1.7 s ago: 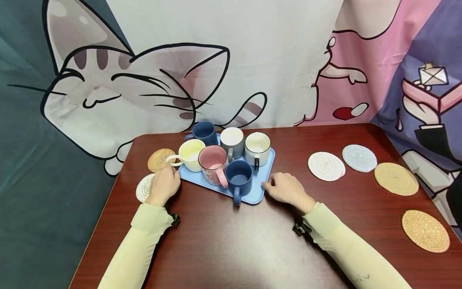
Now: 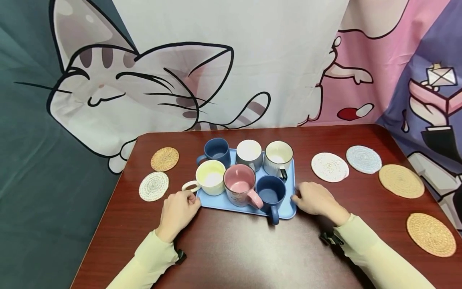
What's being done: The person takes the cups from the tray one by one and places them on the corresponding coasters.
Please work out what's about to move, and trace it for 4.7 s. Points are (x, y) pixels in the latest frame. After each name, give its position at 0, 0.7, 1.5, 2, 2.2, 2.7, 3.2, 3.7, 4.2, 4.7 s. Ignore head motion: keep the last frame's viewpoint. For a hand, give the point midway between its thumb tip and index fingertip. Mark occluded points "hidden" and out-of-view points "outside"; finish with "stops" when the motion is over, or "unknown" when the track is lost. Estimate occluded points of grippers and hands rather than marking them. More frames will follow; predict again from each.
light blue tray with six mugs: (247, 183) (260, 187) (259, 190) (257, 197) stops
left hand: (193, 204) (198, 198) (207, 199) (204, 205) (203, 207) (205, 205) stops
right hand: (298, 199) (311, 201) (312, 203) (310, 211) (310, 213) (312, 213) (311, 211) (325, 179) (329, 174) (327, 173)

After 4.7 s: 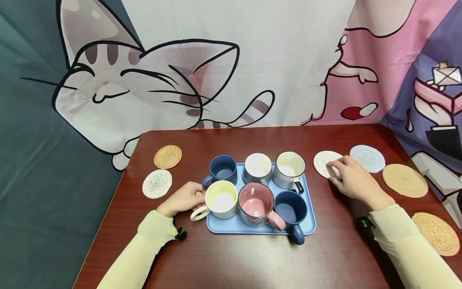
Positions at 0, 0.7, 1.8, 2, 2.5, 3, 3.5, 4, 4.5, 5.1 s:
white round woven coaster: (331, 165) (312, 155) (286, 146) stops
right hand: (330, 172) (312, 162) (290, 152) (288, 152) (288, 155) (287, 154) (302, 152) (332, 154) (356, 160) (361, 160)

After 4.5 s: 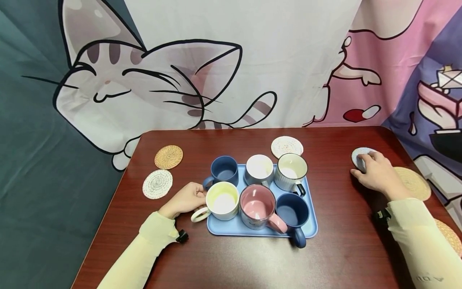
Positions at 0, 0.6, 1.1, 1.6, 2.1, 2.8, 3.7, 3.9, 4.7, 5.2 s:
white round woven coaster: (287, 148) (287, 148) (287, 148) (287, 148) (287, 148) (275, 148) (269, 147) stops
light blue round woven coaster: (368, 161) (369, 162) (360, 158) (336, 152) (320, 150) (305, 149) (299, 148) stops
right hand: (359, 163) (364, 163) (355, 161) (333, 156) (316, 154) (302, 154) (298, 155) (298, 155) (300, 155) (311, 156)

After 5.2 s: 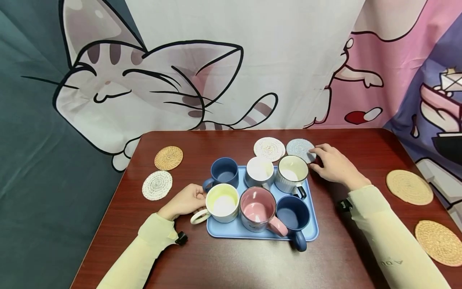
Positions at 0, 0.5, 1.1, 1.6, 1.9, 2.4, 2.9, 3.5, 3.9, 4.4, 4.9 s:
smooth tan round coaster: (409, 187) (409, 187) (409, 187) (408, 186) (408, 186) (396, 181) (369, 170) (347, 160) (339, 157) (334, 153) (334, 154)
right hand: (312, 158) (337, 164) (385, 178) (402, 187) (405, 189) (392, 185) (366, 174) (344, 163) (336, 160) (332, 157) (331, 156)

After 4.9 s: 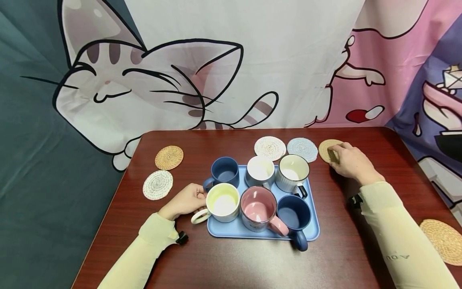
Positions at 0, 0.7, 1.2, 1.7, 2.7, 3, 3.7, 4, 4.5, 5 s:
golden braided straw coaster: (443, 242) (443, 242) (443, 242) (443, 242) (438, 242) (420, 232) (399, 219) (385, 210) (363, 198) (348, 189)
right hand: (332, 155) (335, 158) (354, 174) (393, 195) (428, 226) unknown

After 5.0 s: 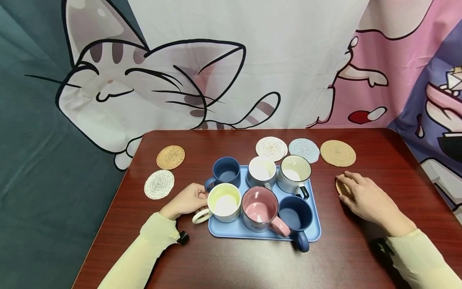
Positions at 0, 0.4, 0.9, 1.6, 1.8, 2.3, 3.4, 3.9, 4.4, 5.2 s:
left hand: (209, 204) (210, 204) (210, 205) (209, 205) (209, 204) (209, 204) (211, 205) (202, 194) (193, 174) (175, 158)
right hand: (340, 189) (335, 185) (334, 184) (330, 185) (328, 189) (317, 201) (317, 208) stops

